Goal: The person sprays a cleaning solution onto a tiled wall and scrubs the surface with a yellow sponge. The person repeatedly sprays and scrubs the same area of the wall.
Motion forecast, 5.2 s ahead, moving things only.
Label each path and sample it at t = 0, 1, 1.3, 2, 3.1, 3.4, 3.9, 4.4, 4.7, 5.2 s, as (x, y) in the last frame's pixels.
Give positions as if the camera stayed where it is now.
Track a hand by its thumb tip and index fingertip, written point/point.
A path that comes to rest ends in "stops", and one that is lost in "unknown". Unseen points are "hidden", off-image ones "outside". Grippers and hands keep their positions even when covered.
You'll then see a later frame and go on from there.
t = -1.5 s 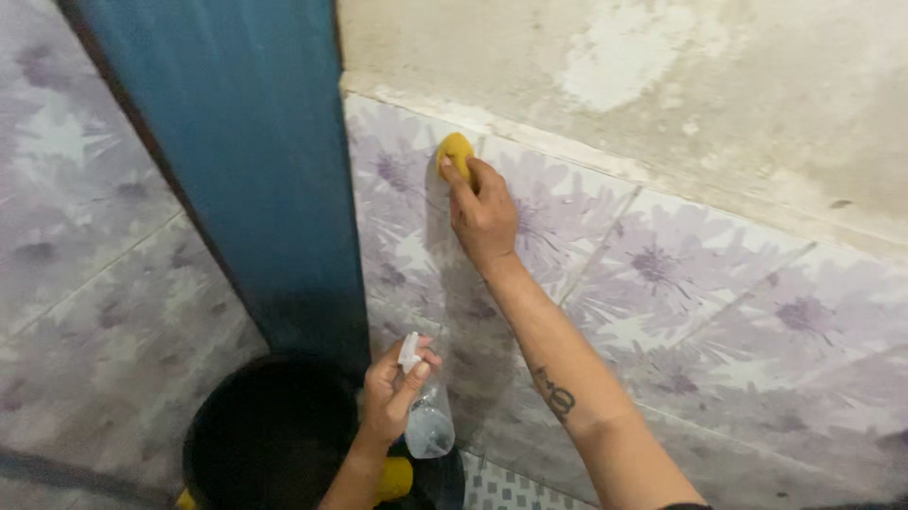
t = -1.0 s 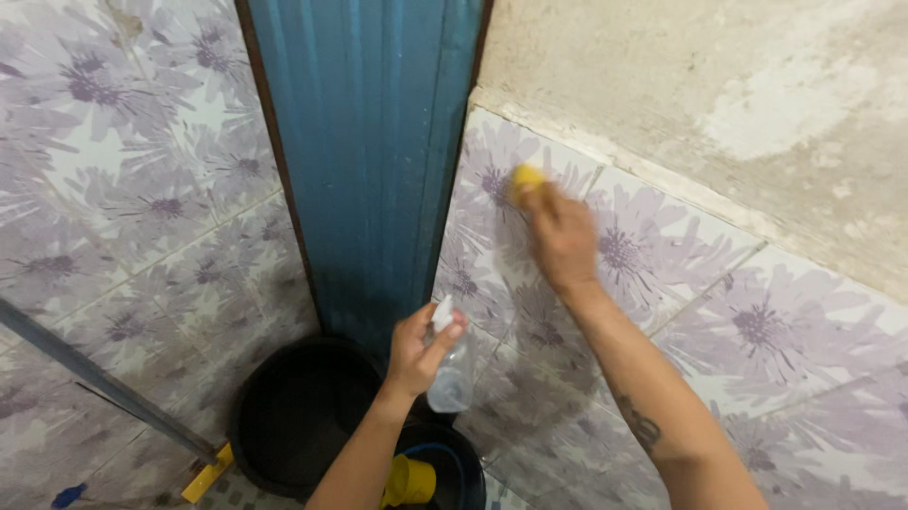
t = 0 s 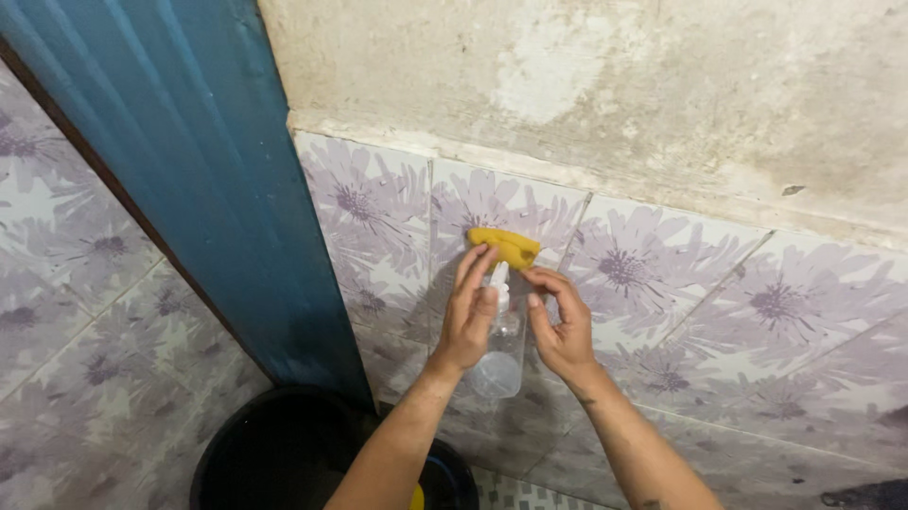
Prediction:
yellow sponge: (505, 246) (499, 248) (436, 240) (396, 180) (537, 321) (574, 297) (548, 351) (565, 356) (614, 340) (680, 328)
clear spray bottle: (498, 340) (533, 344) (497, 339) (494, 334) (691, 427) (749, 447) (734, 456) (689, 469) (689, 471) (746, 461)
left hand: (490, 289)/(494, 249) (518, 268)/(492, 231) (456, 256)/(421, 229) (412, 199)/(382, 173) (549, 329)/(526, 312) (583, 306)/(562, 291) (560, 356)/(539, 346) (578, 367)/(557, 350) (624, 358)/(611, 335) (689, 347)/(679, 323)
right hand: (527, 300)/(529, 271) (533, 315)/(539, 287) (486, 309)/(485, 286) (479, 304)/(479, 278) (674, 401)/(657, 364) (729, 413)/(711, 379) (712, 420)/(698, 389) (686, 430)/(687, 403) (697, 430)/(697, 407) (737, 434)/(731, 413)

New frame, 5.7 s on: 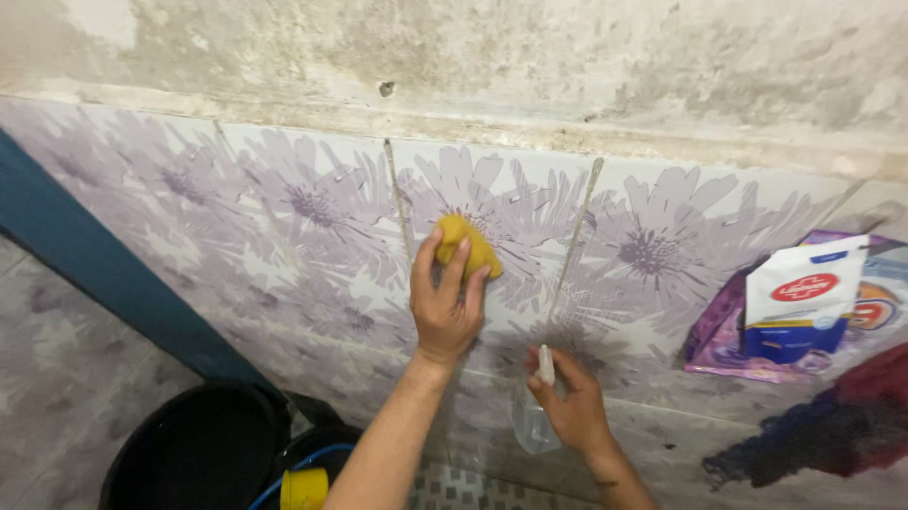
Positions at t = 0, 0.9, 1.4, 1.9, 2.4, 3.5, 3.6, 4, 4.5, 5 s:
yellow sponge: (468, 246) (498, 282) (539, 272) (549, 284) (549, 251) (636, 205) (606, 226) (563, 306) (639, 211) (590, 320)
clear spray bottle: (536, 408) (521, 385) (519, 381) (514, 382) (521, 320) (489, 337) (491, 335) (487, 343) (478, 368) (484, 376)
left hand: (481, 271)/(463, 246) (500, 304)/(509, 297) (531, 301)/(525, 294) (524, 307)/(534, 300) (504, 293)/(537, 257) (505, 341)/(511, 271) (502, 333)/(509, 267) (497, 347)/(507, 283) (495, 381)/(515, 305) (506, 391)/(522, 332)
right hand: (530, 379)/(532, 355) (531, 360)/(539, 323) (531, 357)/(540, 325) (525, 352)/(536, 316) (529, 278)/(541, 246) (629, 230)/(631, 207) (603, 233)/(603, 221) (554, 326)/(545, 308) (631, 243)/(629, 221) (590, 338)/(583, 326)

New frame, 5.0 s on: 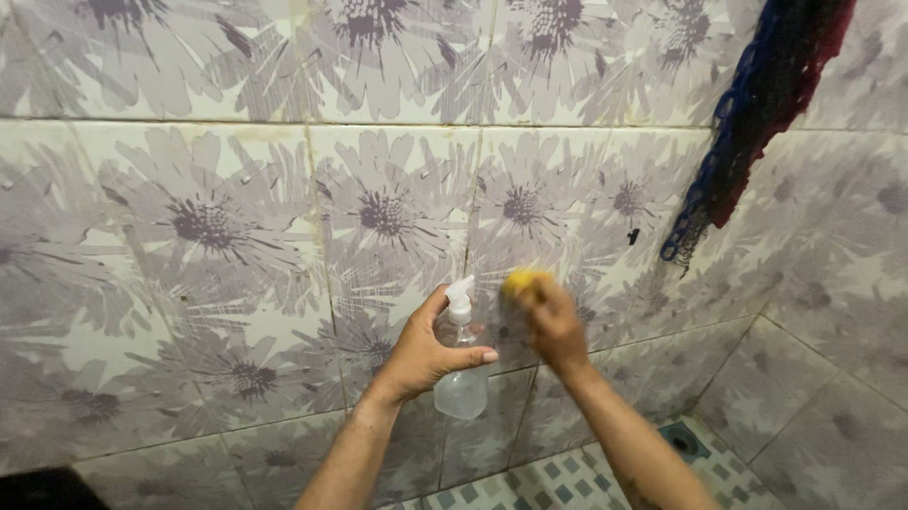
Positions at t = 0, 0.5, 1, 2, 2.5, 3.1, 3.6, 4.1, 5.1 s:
yellow sponge: (525, 285) (560, 187) (567, 260) (579, 196) (510, 330) (509, 240) (505, 262) (483, 322) (576, 153)
clear spray bottle: (460, 360) (466, 355) (466, 368) (464, 370) (452, 344) (438, 344) (435, 347) (436, 344) (415, 333)
left hand: (493, 356)/(478, 294) (493, 341)/(473, 275) (499, 355)/(485, 295) (495, 356)/(480, 299) (479, 327)/(462, 270) (465, 329)/(448, 272) (462, 333)/(443, 272) (465, 329)/(445, 278) (440, 319)/(410, 254)
right hand: (531, 305)/(522, 290) (556, 212)/(552, 185) (564, 268)/(554, 266) (581, 219)/(580, 195) (513, 348)/(492, 328) (513, 262)/(504, 241) (499, 274)/(500, 262) (485, 344)/(469, 325) (568, 181)/(573, 159)

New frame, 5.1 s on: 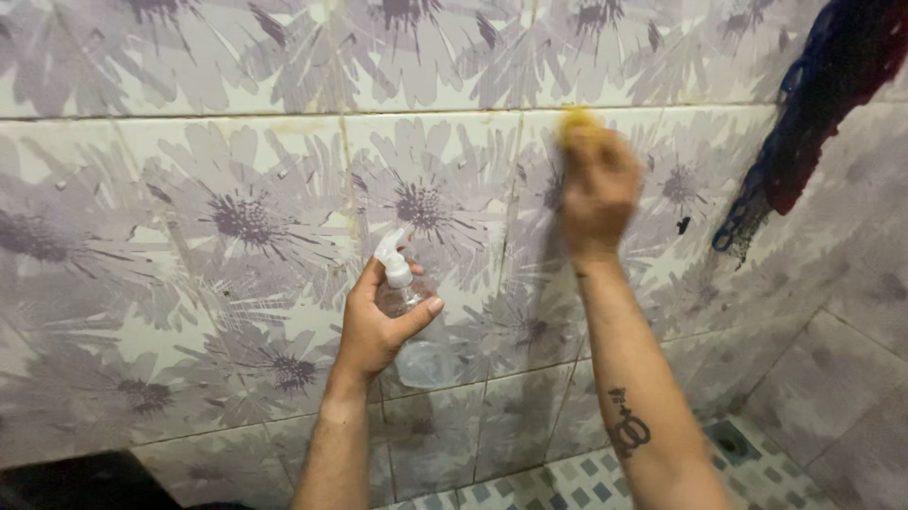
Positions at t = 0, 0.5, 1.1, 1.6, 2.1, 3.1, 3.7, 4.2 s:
yellow sponge: (577, 127) (496, 231) (475, 245) (509, 238) (566, 239) (601, 254) (569, 270) (517, 346)
clear spray bottle: (413, 320) (442, 333) (438, 332) (445, 343) (439, 347) (420, 345) (434, 362) (441, 415)
left hand: (437, 306)/(406, 241) (468, 320)/(442, 255) (462, 324)/(438, 260) (469, 334)/(448, 268) (463, 339)/(441, 272) (436, 338)/(415, 272) (450, 355)/(429, 292) (460, 405)/(433, 343)
right hand: (571, 158)/(575, 134) (503, 253)/(500, 233) (483, 272)/(476, 245) (504, 266)/(512, 239) (550, 265)/(573, 240) (591, 277)/(609, 257) (564, 296)/(572, 279) (519, 367)/(527, 345)

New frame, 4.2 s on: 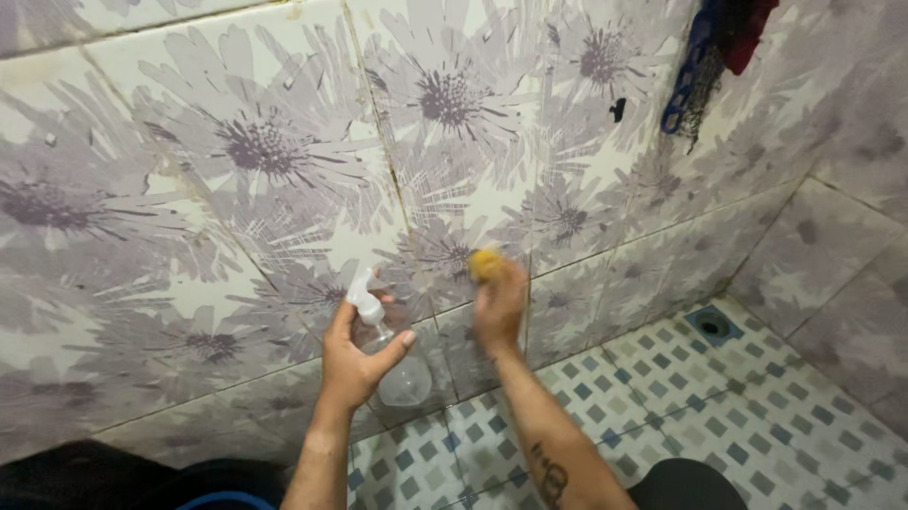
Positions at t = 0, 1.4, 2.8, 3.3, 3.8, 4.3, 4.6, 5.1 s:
yellow sponge: (485, 264) (465, 88) outside (367, 185) (386, 265) (313, 64) (399, 305) (334, 52)
clear spray bottle: (390, 348) (376, 331) (336, 312) (337, 307) (328, 307) (302, 313) (300, 323) (338, 321)
left hand: (410, 337)/(374, 275) (390, 317)/(348, 258) (359, 290)/(316, 235) (355, 292)/(311, 235) (336, 286)/(295, 235) (313, 295)/(274, 239) (310, 302)/(265, 246) (358, 303)/(326, 242)
right hand: (489, 285)/(495, 262) (471, 121)/(467, 82) (332, 27)/outside (390, 194)/(353, 186) (396, 286)/(373, 273) (339, 97)/(319, 63) (413, 325)/(379, 316) (371, 88)/(348, 58)

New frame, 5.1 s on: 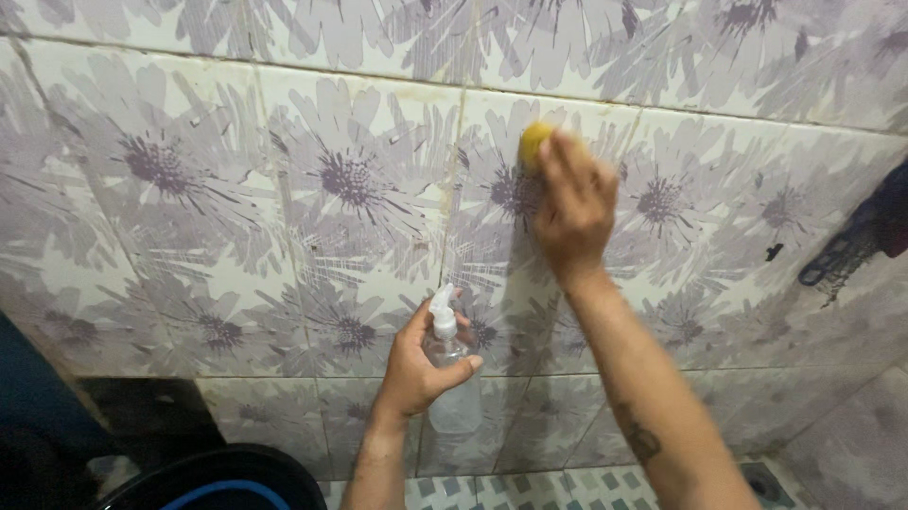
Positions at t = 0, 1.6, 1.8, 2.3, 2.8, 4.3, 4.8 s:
yellow sponge: (536, 144) (583, 176) (575, 146) (496, 354) (522, 105) (374, 257) (311, 170)
clear spray bottle: (451, 371) (464, 380) (459, 375) (453, 367) (453, 362) (364, 351) (346, 347)
left hand: (477, 361)/(459, 294) (487, 369)/(474, 304) (479, 364)/(464, 302) (468, 355)/(446, 290) (471, 346)/(448, 299) (383, 324)/(342, 278) (372, 321)/(333, 293)
right hand: (551, 180)/(549, 154) (581, 210)/(576, 198) (575, 181)/(574, 154) (505, 371)/(486, 356) (529, 151)/(524, 126) (411, 268)/(375, 264) (351, 199)/(307, 178)

